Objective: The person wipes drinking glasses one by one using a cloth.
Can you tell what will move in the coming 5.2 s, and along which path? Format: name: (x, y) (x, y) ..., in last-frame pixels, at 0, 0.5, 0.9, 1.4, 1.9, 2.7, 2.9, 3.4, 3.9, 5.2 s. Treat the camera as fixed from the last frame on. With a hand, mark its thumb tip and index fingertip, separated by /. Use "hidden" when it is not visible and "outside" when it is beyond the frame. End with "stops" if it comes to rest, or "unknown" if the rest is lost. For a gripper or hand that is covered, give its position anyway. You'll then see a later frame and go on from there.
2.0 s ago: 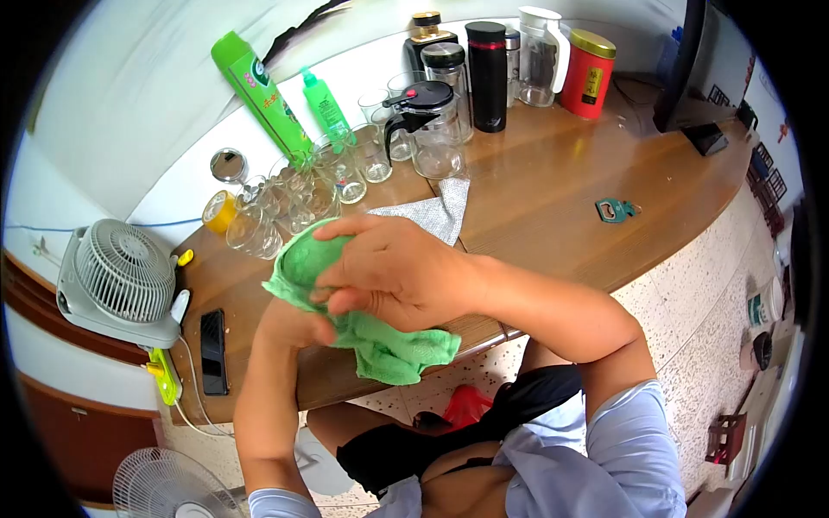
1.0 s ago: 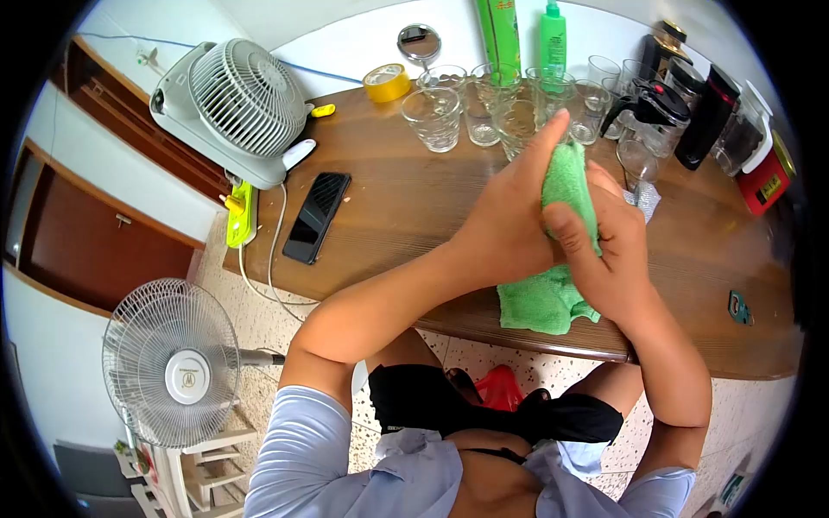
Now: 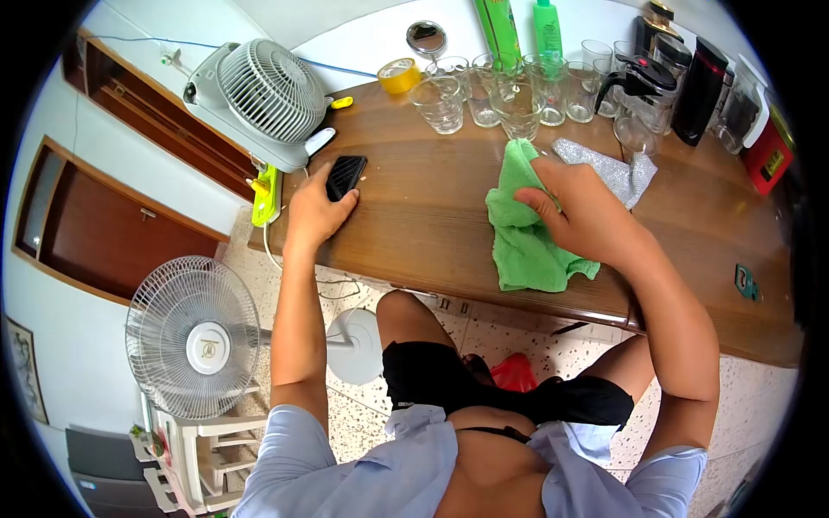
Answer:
green cloth: (525, 233) (529, 237) (531, 236) (526, 235) (523, 232) (556, 207) (579, 199) (569, 197) (567, 166) (563, 240)
clear drinking glass: hidden hidden hidden hidden hidden hidden hidden (579, 130) (587, 141) (576, 187)
left hand: (351, 187)/(326, 167) (355, 180)/(326, 163) (356, 178)/(323, 162) (351, 187)/(312, 169) (351, 185)/(312, 167) (579, 187)/(543, 100) (636, 169)/(590, 82) (590, 175)/(605, 146) (604, 221)/(584, 123) (574, 264)/(624, 219)
right hand: (521, 196)/(546, 192) (519, 200)/(544, 197) (519, 201)/(542, 197) (518, 203)/(545, 200) (518, 204)/(542, 199) (579, 127)/(576, 141) (633, 107)/(616, 125) (581, 130)/(604, 167) (577, 151)/(610, 182) (594, 184)/(614, 203)

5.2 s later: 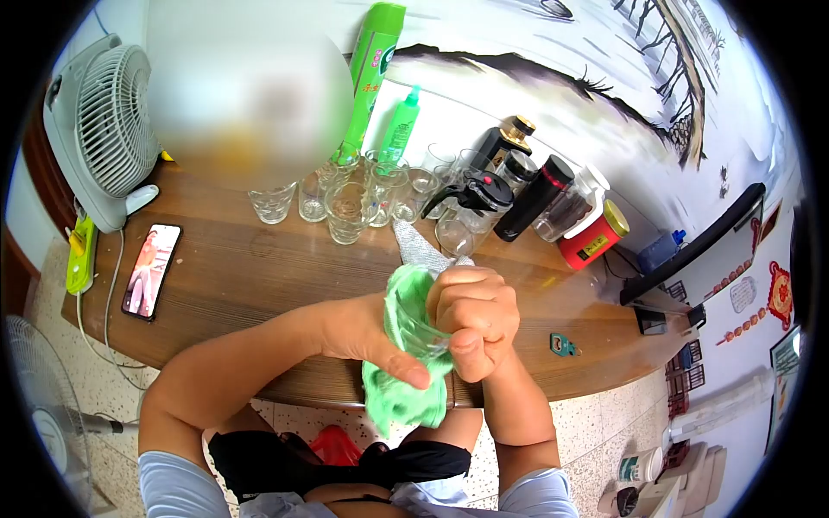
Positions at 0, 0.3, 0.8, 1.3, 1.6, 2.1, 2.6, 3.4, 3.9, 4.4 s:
green cloth: (404, 363) (398, 360) (412, 292) (378, 371) (389, 339) (417, 295) (405, 334) (401, 346) (393, 349) (386, 339)
clear drinking glass: (421, 321) (424, 292) (425, 298) (427, 305) (432, 267) (438, 268) (445, 269) (426, 290) (427, 265) (417, 275)
left hand: (423, 389)/(457, 336) (442, 356)/(450, 295) (429, 326)/(415, 226) (427, 361)/(458, 308) (437, 332)/(413, 238) (446, 358)/(420, 212) (436, 293)/(448, 258) (431, 350)/(452, 291) (427, 321)/(418, 242) (412, 316)/(449, 266)
right hand: (453, 337)/(455, 332) (430, 274)/(452, 300) (407, 288)/(429, 308) (442, 309)/(452, 319) (425, 272)/(440, 298) (433, 264)/(431, 289) (462, 274)/(458, 298) (441, 313)/(444, 318) (413, 272)/(427, 284) (433, 322)/(416, 314)

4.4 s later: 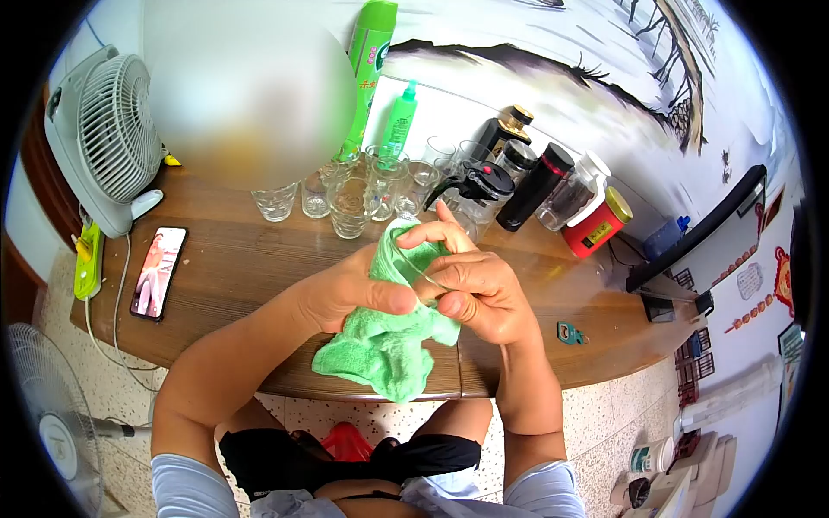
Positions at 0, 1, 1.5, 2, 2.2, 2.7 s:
green cloth: (389, 326) (388, 310) (386, 320) (390, 321) (398, 326) (405, 340)
clear drinking glass: (417, 263) (422, 255) (420, 243) (415, 248) (414, 252) (428, 276)
left hand: (412, 301)/(449, 254) (379, 199)/(440, 229) (393, 210)/(429, 243) (425, 285)/(403, 211) (447, 301)/(441, 257) (377, 210)/(439, 268)
right hand: (434, 308)/(418, 301) (391, 312)/(410, 289) (419, 253)/(428, 252) (388, 278)/(409, 280) (404, 294)/(431, 288) (459, 274)/(444, 282)

